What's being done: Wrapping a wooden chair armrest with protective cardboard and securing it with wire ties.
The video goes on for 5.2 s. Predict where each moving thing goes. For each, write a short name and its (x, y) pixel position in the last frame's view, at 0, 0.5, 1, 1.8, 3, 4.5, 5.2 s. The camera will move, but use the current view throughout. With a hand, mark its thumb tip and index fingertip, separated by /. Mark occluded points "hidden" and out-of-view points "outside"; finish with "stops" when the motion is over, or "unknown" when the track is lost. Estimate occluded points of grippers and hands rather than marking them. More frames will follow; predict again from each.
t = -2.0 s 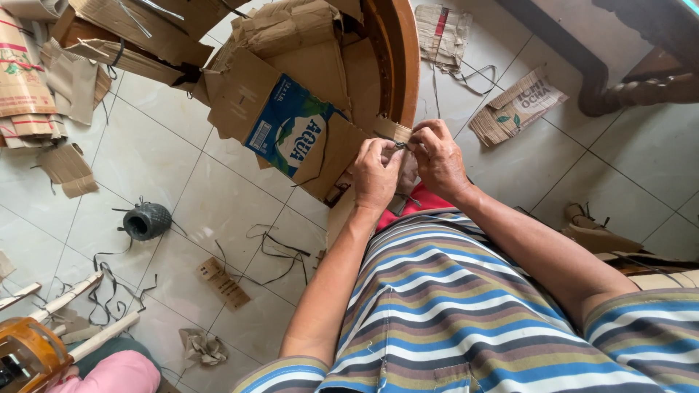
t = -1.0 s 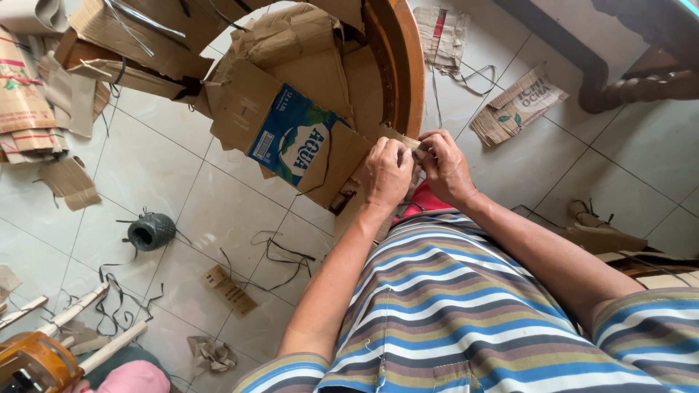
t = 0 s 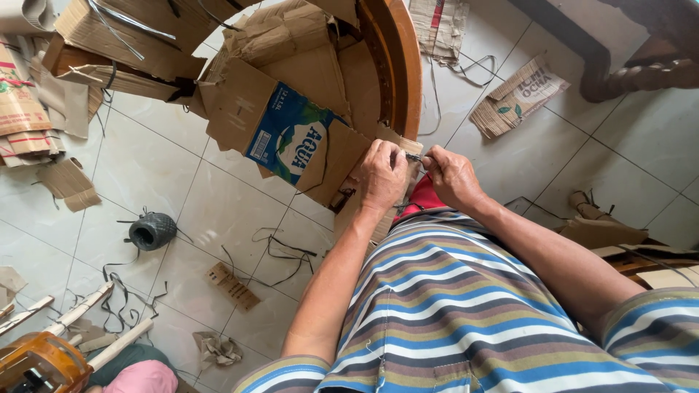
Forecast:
left hand: (401, 154)/(397, 158) (401, 153)/(396, 157) (403, 189)/(382, 164) (403, 187)/(384, 161) (415, 68)/(397, 80) (418, 69)/(392, 72) (418, 70)/(393, 69)
right hand: (425, 159)/(428, 167) (425, 159)/(428, 167) (443, 164)/(442, 167) (474, 197)/(473, 198) outside outside outside

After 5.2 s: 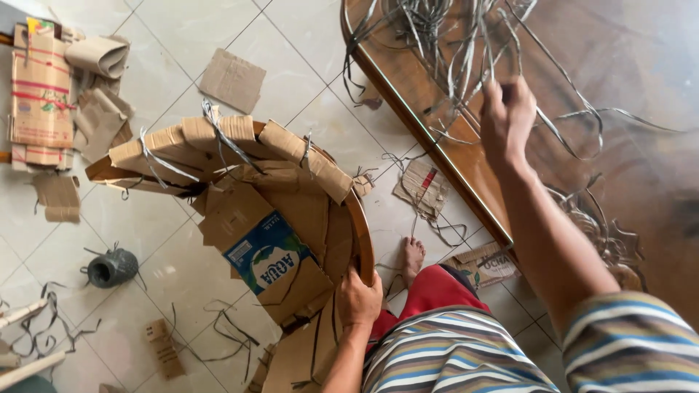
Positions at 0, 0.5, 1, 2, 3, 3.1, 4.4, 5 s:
cardboard sheet with blue AQUA print: (265, 251) (265, 251) (265, 251) (265, 251) (271, 239) (273, 236) (213, 263) (284, 347)
gray plastic tie: (488, 71) (477, 246) (425, 296) (475, 315) (424, 326) (422, 328) (417, 324) (363, 353)
left hand: (374, 272)/(356, 261) (392, 286)/(375, 265) (398, 382)/(407, 379) (265, 328)/(269, 326) (281, 292)/(281, 296) (282, 283)/(282, 283) (177, 293)/(186, 281) (275, 361)/(280, 371)
right hand: (493, 85)/(493, 103) (475, 304)/(470, 307) (419, 369)/(407, 347) (481, 320)/(471, 331) (426, 333)/(419, 338) (423, 334)/(416, 338) (419, 331)/(410, 329) (326, 352)/(345, 329)

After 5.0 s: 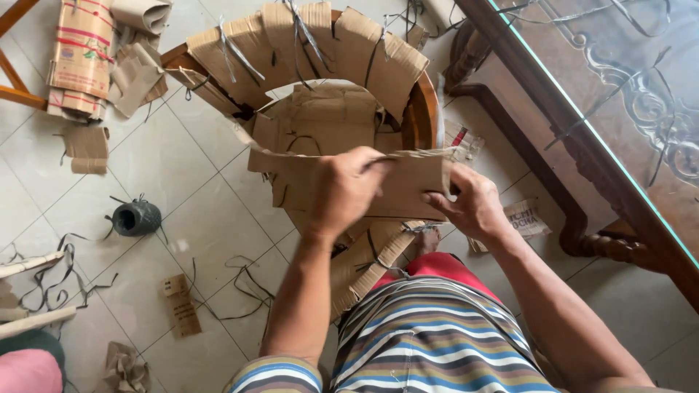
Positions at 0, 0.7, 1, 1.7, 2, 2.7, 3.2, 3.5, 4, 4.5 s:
cardboard sheet with blue AQUA print: (377, 186) (427, 186) (387, 152) (393, 165) (433, 155) (435, 161) (439, 160) (421, 161) (430, 151) (430, 146)
gray plastic tie: (454, 194) (491, 180) (506, 174) (588, 196) (557, 117) (486, 154) (480, 163) (461, 166) (461, 160) (452, 155)
left hand: (388, 162)/(393, 171) (349, 172)/(355, 173) (346, 165)/(342, 156) (389, 133)/(392, 148) (472, 138)/(472, 143) (402, 145)/(392, 152) (414, 129)/(412, 144) (388, 154)/(382, 160) (414, 115)/(423, 137) (419, 105)/(420, 127)
right hand: (416, 196)/(434, 176) (489, 180)/(488, 193) (525, 179)/(512, 185) outside (519, 151)/(513, 150) (455, 157)/(455, 166) (459, 165)/(456, 170) (446, 170)/(451, 175) (452, 160)/(452, 176) (444, 157)/(453, 155)

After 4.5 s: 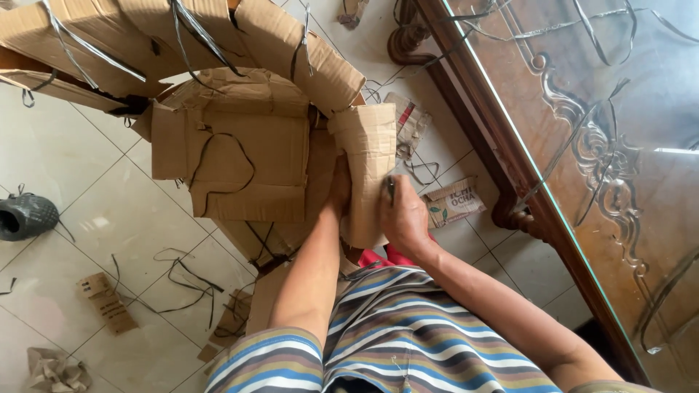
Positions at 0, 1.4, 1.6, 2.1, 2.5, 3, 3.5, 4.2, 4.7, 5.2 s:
cardboard sheet with blue AQUA print: (366, 172) (368, 169) (367, 165) (365, 160) (362, 153) (358, 149) (347, 152) (343, 166) (365, 167) (367, 171)
gray plastic tie: (390, 188) hidden hidden hidden (396, 177) (386, 153) (311, 147) (344, 156) (348, 156) (336, 170)
left hand: (350, 134)/(355, 144) (337, 145)/(336, 156) (345, 148)/(346, 160) (394, 171)/(362, 167) (388, 171)/(370, 179) (390, 167)/(368, 159) (349, 185)/(335, 173) (365, 171)/(338, 149) (364, 156)/(356, 145) (392, 139)/(391, 140)
right hand: (380, 191)/(390, 186) (364, 189)/(378, 177) (362, 188)/(376, 175) (361, 195)/(378, 169) (390, 194)/(385, 182) (370, 150)/(381, 163) (333, 181)/(339, 179) (371, 176)/(361, 162) (372, 181)/(361, 166) (367, 189)/(354, 170)

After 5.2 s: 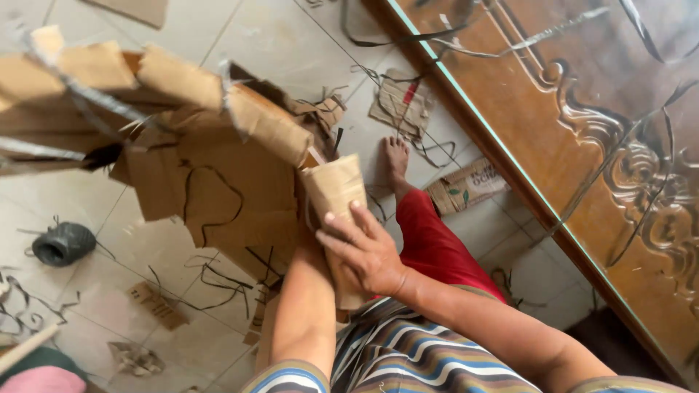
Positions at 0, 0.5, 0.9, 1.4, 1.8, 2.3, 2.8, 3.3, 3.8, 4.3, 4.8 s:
cardboard sheet with blue AQUA print: (341, 224) (345, 216) (338, 247) (355, 227) (362, 230) (342, 239) (340, 249) (328, 278) (293, 301) (305, 287) (313, 282)
gray plastic tie: (310, 218) (295, 252) (342, 280) (355, 279) (387, 252) (372, 233) (374, 239) (361, 246) (382, 234) (410, 230) (386, 247)
left hand: (369, 175)/(374, 167) (364, 175)/(365, 172) (343, 172)/(343, 170) (346, 188)/(342, 181) (371, 237)/(322, 214) (369, 227)/(314, 207) (368, 227)/(314, 209) (377, 248)/(323, 214) (366, 247)/(360, 227) (393, 234)/(386, 229) (387, 236)/(384, 232)
right hand: (339, 255)/(318, 238) (367, 251)/(350, 222) (334, 152)/(344, 136) (365, 164)/(360, 171) (396, 178)/(391, 189) (381, 217)/(382, 232) (378, 238)/(389, 256) (372, 228)/(375, 253) (386, 229)/(398, 252) (427, 211)/(420, 229) (388, 268)/(388, 276)

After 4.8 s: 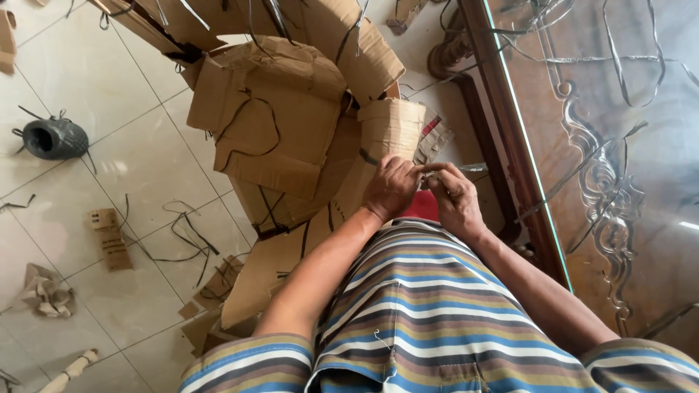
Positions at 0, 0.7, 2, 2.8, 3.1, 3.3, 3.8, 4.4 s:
gray plastic tie: (424, 175) (409, 160) (404, 184) (400, 180) (382, 173) (387, 170) (387, 173) (404, 171)
left hand: (421, 175)/(418, 173) (422, 171)/(414, 178) (400, 159)/(398, 150) (382, 173)/(372, 190) (361, 160)/(361, 183) (364, 155)/(367, 180) (362, 153)/(368, 179) (401, 172)/(398, 168)
right hand: (429, 178)/(423, 189) (419, 162)/(416, 153) (408, 183)/(409, 187) (418, 176)/(420, 182) (426, 168)/(430, 183) (405, 162)/(403, 185) (426, 147)/(435, 166) (438, 149)/(427, 168)

